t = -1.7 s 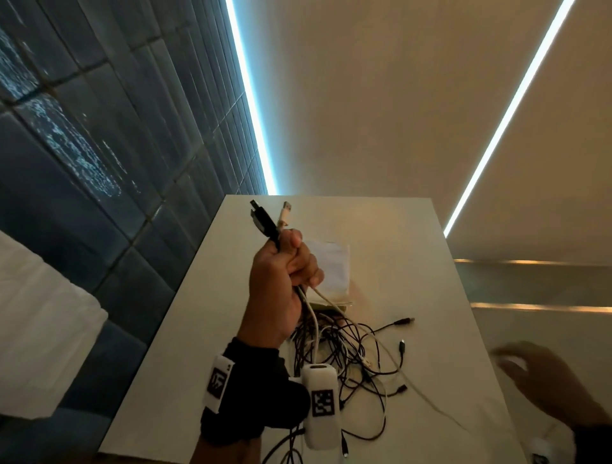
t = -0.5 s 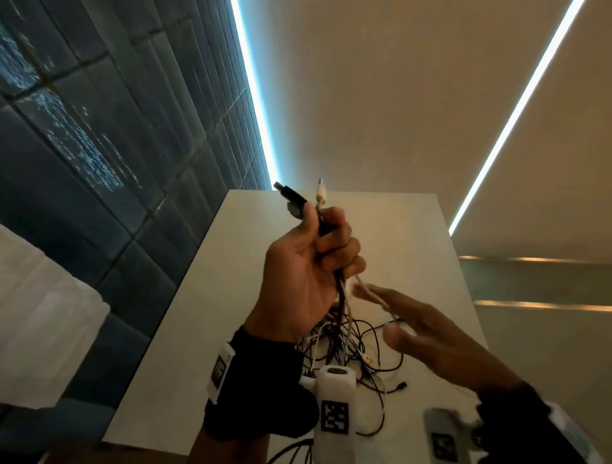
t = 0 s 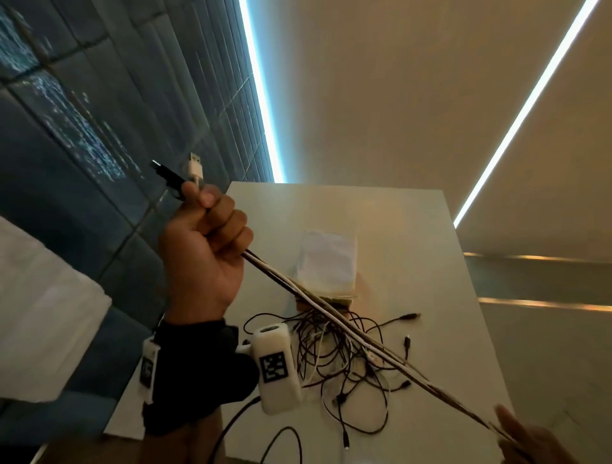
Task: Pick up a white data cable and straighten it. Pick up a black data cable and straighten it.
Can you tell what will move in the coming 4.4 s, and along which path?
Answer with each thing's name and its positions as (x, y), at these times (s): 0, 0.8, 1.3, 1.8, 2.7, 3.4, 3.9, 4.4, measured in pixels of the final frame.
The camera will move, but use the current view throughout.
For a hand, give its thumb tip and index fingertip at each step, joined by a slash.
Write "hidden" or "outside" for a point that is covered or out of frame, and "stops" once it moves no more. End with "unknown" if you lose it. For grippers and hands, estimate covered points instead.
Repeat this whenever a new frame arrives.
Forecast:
bunch of black and white data cables: (287, 284) (305, 283) (318, 285) (317, 279) (288, 272) (290, 291) (302, 290) (282, 287)
black USB data cable: (387, 322) (385, 318) (392, 282) (339, 260) (326, 290) (326, 214) (322, 291) (314, 295)
left hand: (200, 184)/(206, 204) (285, 218)/(295, 239) (313, 225)/(331, 241) (318, 227)/(330, 242) (257, 203)/(270, 226) (274, 224)/(279, 241) (284, 217)/(285, 240) (265, 216)/(268, 238)

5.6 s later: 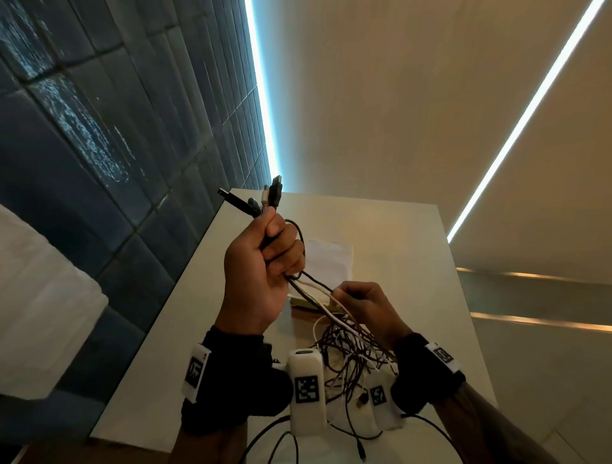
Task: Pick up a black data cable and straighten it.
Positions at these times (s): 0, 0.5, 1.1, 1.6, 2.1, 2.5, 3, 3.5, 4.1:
bunch of black and white data cables: (293, 283) (281, 283) (281, 295) (286, 287) (265, 277) (276, 300) (278, 277) (277, 276) (284, 293)
black USB data cable: (320, 284) (305, 288) (309, 246) (318, 286) (299, 289) (318, 247) (311, 285) (302, 286) (323, 236)
left hand: (271, 211)/(274, 238) (259, 205)/(262, 233) (273, 232)/(281, 251) (267, 213)/(269, 240) (235, 198)/(240, 223) (271, 240)/(274, 253) (253, 213)/(255, 233) (253, 209)/(259, 230) (274, 227)/(275, 240)
right hand: (334, 293)/(333, 307) (328, 308)/(337, 327) (323, 259)/(322, 266) (336, 291)/(344, 310) (336, 312)/(338, 327) (333, 251)/(330, 261) (330, 299)/(338, 316) (325, 309)/(334, 323) (344, 249)/(344, 259)

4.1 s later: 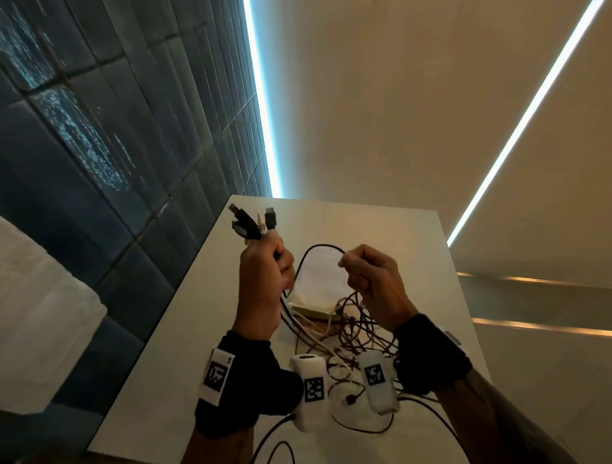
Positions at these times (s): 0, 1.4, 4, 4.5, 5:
bunch of black and white data cables: (286, 304) (275, 293) (338, 303) (327, 302) (317, 300)
black USB data cable: (325, 246) (312, 299) (363, 303) (411, 298) (393, 319)
left hand: (276, 237)/(277, 251) (254, 216)/(258, 245) (323, 237)/(328, 261) unknown
right hand: (346, 258)/(346, 268) (338, 320)/(336, 337) (367, 318)/(364, 312) (552, 318)/(552, 326) (474, 318)/(456, 317)

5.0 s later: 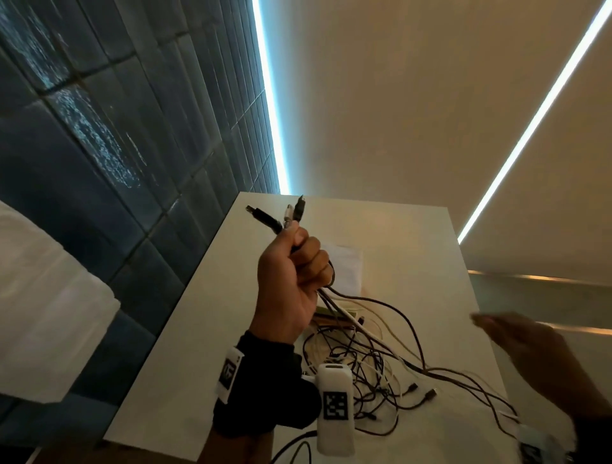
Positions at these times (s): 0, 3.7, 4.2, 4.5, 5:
bunch of black and white data cables: (325, 297) (296, 297) (294, 306) (339, 311) (346, 312)
thin black data cable: hidden hidden (371, 401) (372, 338) (366, 338)
left hand: (295, 224)/(300, 245) (268, 214)/(274, 229) (286, 225)/(292, 247) (350, 258)/(360, 282) (342, 258)/(367, 269)
right hand: (485, 316)/(466, 314) (416, 436)/(419, 446) (379, 407)/(379, 410) (399, 311)/(400, 316) (355, 283)/(362, 293)

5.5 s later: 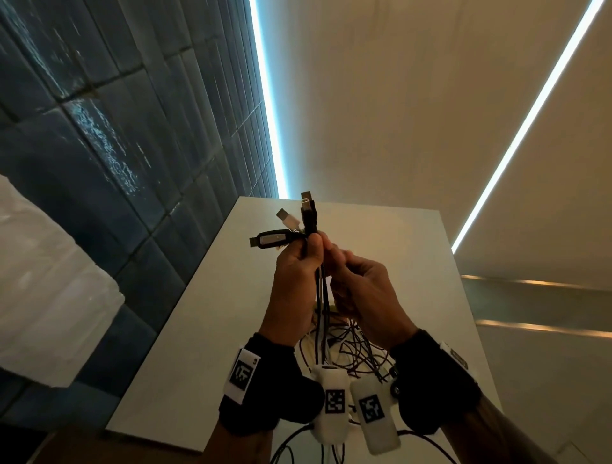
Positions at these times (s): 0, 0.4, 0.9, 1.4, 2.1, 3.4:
bunch of black and white data cables: (321, 295) (296, 290) (282, 288) (289, 291) (285, 299) (295, 287)
thin black data cable: (340, 311) (316, 288) (310, 295) (319, 241) (313, 297) (322, 288)
left hand: (315, 235)/(331, 248) (281, 225)/(287, 229) (258, 212)/(268, 227) (278, 236)/(290, 251) (268, 222)/(277, 240) (273, 212)/(281, 226)
right hand: (331, 257)/(318, 270) (329, 296)/(325, 311) (333, 311)/(335, 329) (338, 251)/(335, 261) (333, 313)/(333, 322) (338, 304)/(335, 314)

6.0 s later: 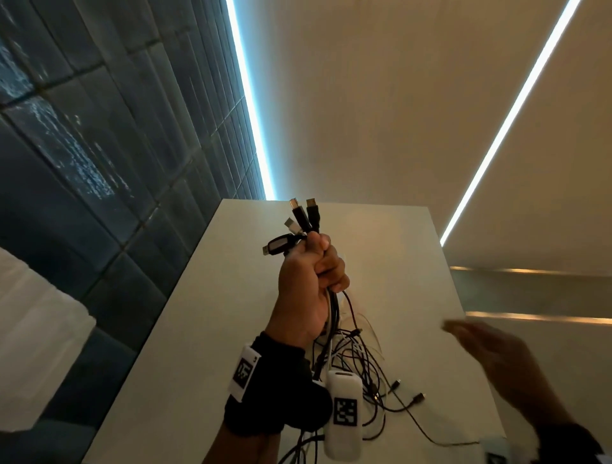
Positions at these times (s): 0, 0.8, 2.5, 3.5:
bunch of black and white data cables: hidden (334, 294) (292, 303) (285, 306)
black data cable: (402, 409) (402, 409) (402, 409) (378, 384)

